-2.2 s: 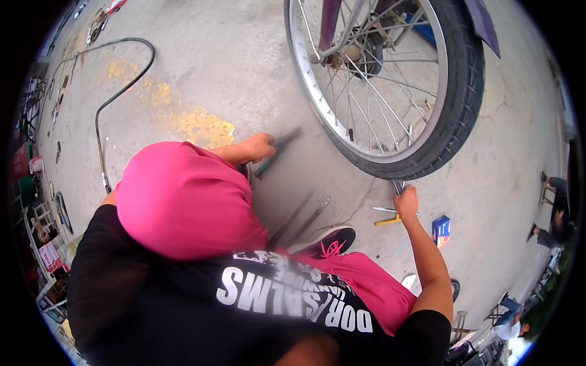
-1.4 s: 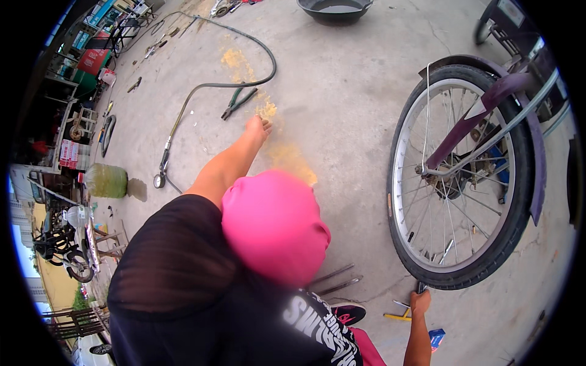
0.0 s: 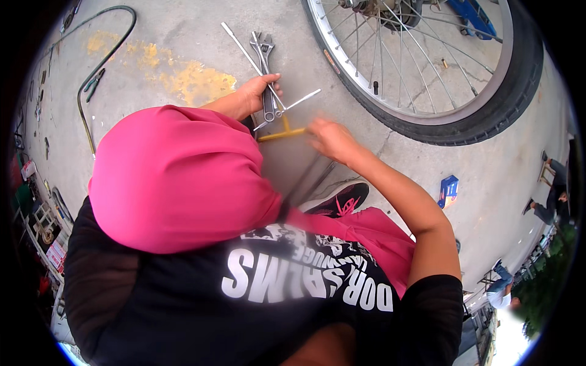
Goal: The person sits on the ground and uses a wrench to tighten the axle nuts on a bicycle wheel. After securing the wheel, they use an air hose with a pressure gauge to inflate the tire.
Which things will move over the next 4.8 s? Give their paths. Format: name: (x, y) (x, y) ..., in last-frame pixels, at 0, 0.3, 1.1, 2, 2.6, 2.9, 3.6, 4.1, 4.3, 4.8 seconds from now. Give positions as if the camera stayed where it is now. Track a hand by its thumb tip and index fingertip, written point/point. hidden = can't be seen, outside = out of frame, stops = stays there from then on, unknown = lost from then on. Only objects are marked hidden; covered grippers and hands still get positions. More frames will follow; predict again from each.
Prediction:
bunch of wrenches with a yellow T-wrench: (270, 96) (272, 69) (109, 63) stops
pair of metal tire levers: (309, 180) (309, 180) (318, 189) (276, 69) (198, 54) (177, 66) (106, 58) stops
tire inflator with pressure gauge and air hose: (101, 176) (101, 176) (101, 176) (101, 176) (101, 176) (101, 176) (101, 176) (95, 171) (102, 158) (130, 157)
left hand: (279, 75)/(278, 81) (272, 47)/(275, 58) (144, 50)/(147, 47) (273, 68)/(284, 82) (202, 43)/(206, 48) (174, 58)/(177, 60) (93, 62)/(101, 57) outside outside (128, 147)/(123, 142)
right hand: (312, 143)/(312, 135) (331, 173)/(317, 163) (338, 171)/(336, 170) (286, 106)/(294, 109) (283, 147)/(280, 144) (345, 171)/(349, 166) (337, 154)/(340, 150) (335, 153)/(335, 151) (336, 152)/(336, 151) (338, 157)/(337, 155)

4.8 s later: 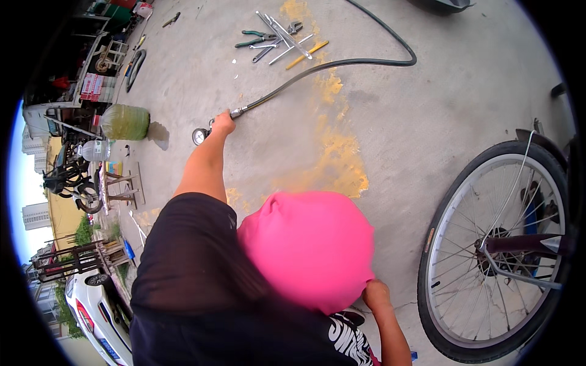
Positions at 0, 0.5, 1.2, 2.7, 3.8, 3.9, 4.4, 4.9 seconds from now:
tire inflator with pressure gauge and air hose: (220, 123) (221, 134) outside (422, 221) (323, 272) (328, 292) hidden hidden
left hand: (230, 120)/(229, 111) (234, 133)/(233, 129) outside (544, 197)/(530, 226) (410, 290)/(407, 282) (441, 278)/(437, 269) unknown
right hand: (367, 288)/(367, 286) (370, 286)/(370, 283) (386, 318)/(392, 315) (334, 317)/(320, 332) (253, 358)/(251, 357) outside unknown

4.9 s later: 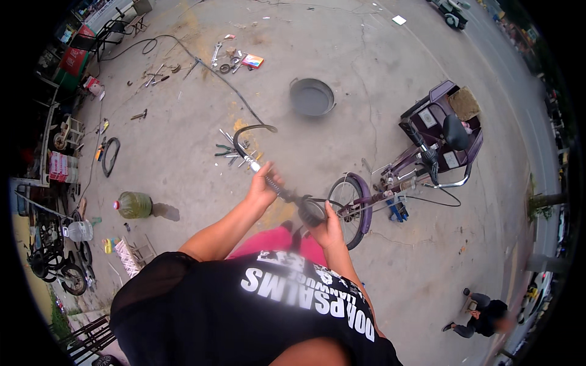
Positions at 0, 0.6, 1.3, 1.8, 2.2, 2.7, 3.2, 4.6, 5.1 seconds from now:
tire inflator with pressure gauge and air hose: (285, 194) (283, 76) (305, 14) (353, 5) (377, 6) (387, 1) (395, 14) (414, 50) (401, 67)
left hand: (270, 162)/(272, 165) (282, 52)/(290, 49) outside outside outside (372, 3)/(375, 6) (384, 19)/(383, 24) (431, 53)/(428, 53) (429, 77)/(427, 74)
right hand: (329, 201)/(308, 201) (351, 157)/(345, 152) (358, 76)/(351, 76) (379, 58)/(374, 58) (415, 54)/(409, 56) (437, 17)/(434, 19) (397, 10)/(397, 10) (404, 57)/(405, 62) (390, 70)/(392, 72)

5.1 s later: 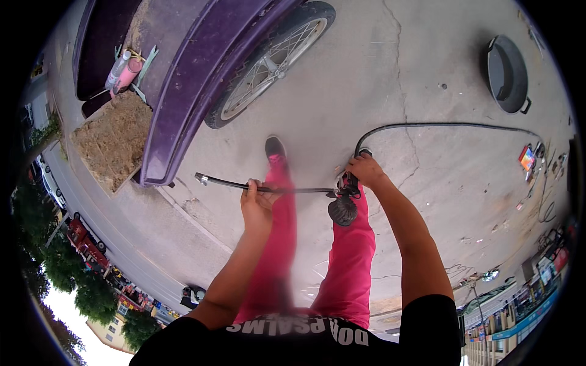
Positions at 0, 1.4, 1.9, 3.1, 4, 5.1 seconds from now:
tire inflator with pressure gauge and air hose: (348, 185) (357, 115) stops
left hand: (251, 178)/(261, 184) (287, 157)/(294, 154) (287, 164)/(292, 165) (287, 158)/(297, 156) stops
right hand: (356, 176)/(349, 172) (372, 132)/(374, 126) (292, 66)/(289, 66) (299, 68)/(294, 68) (295, 67)/(287, 66) (284, 59)/(281, 60)

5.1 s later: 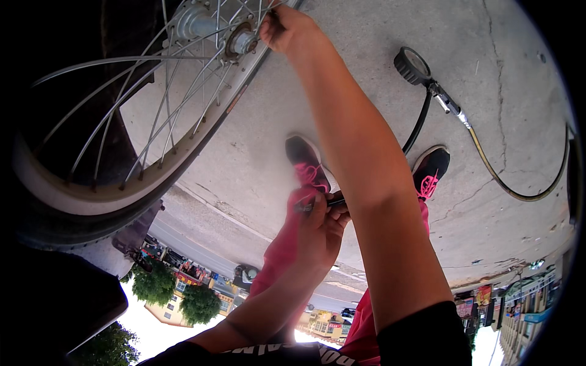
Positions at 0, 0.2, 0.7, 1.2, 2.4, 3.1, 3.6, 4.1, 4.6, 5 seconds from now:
tire inflator with pressure gauge and air hose: (441, 95) (438, 94) (436, 93) (446, 97) (408, 160) (366, 222) (341, 238) (350, 241) (345, 241) (350, 236)
left hand: (314, 197)/(335, 191) (313, 197)/(334, 193) (318, 197)/(333, 198) (322, 195)/(336, 197) (280, 25)/(295, 32) (273, 21)/(280, 30) (270, 27)/(264, 33) (295, 19)/(282, 20) (273, 29)/(257, 29) (270, 29)/(258, 19)
right hand: (269, 5)/(263, 9) (274, 5)/(268, 5) (270, 8)/(268, 11) (272, 4)/(269, 5) (406, 168)/(414, 158) (371, 240)/(385, 191) (352, 251)/(373, 197) (361, 257)/(380, 200) (359, 252)/(379, 199) (364, 248)/(382, 197)

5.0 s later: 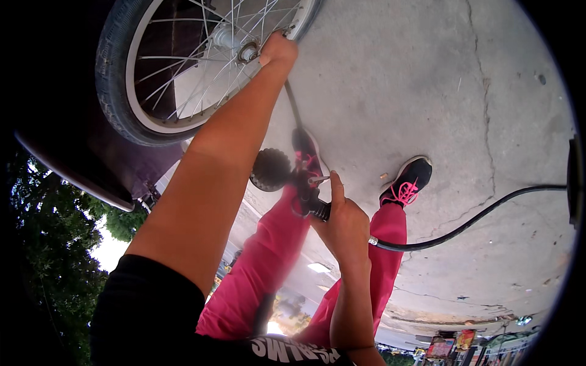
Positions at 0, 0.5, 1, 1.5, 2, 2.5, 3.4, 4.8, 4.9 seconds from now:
tire inflator with pressure gauge and air hose: (311, 204) (309, 203) (311, 200) (318, 198) (343, 183) (386, 166) (384, 167) (374, 174) (373, 175)
left hand: (287, 40)/(281, 31) (291, 38)/(286, 34) (291, 39)/(287, 35) (295, 37)/(291, 33) (299, 38)/(294, 31) stops
right hand: (318, 214)/(337, 173) (314, 214)/(333, 177) (325, 211)/(325, 177) (327, 209)/(323, 178) (328, 193)/(331, 168) (358, 175)/(356, 168) (363, 177)/(359, 167) (351, 181)/(349, 179) (351, 181)/(349, 179)

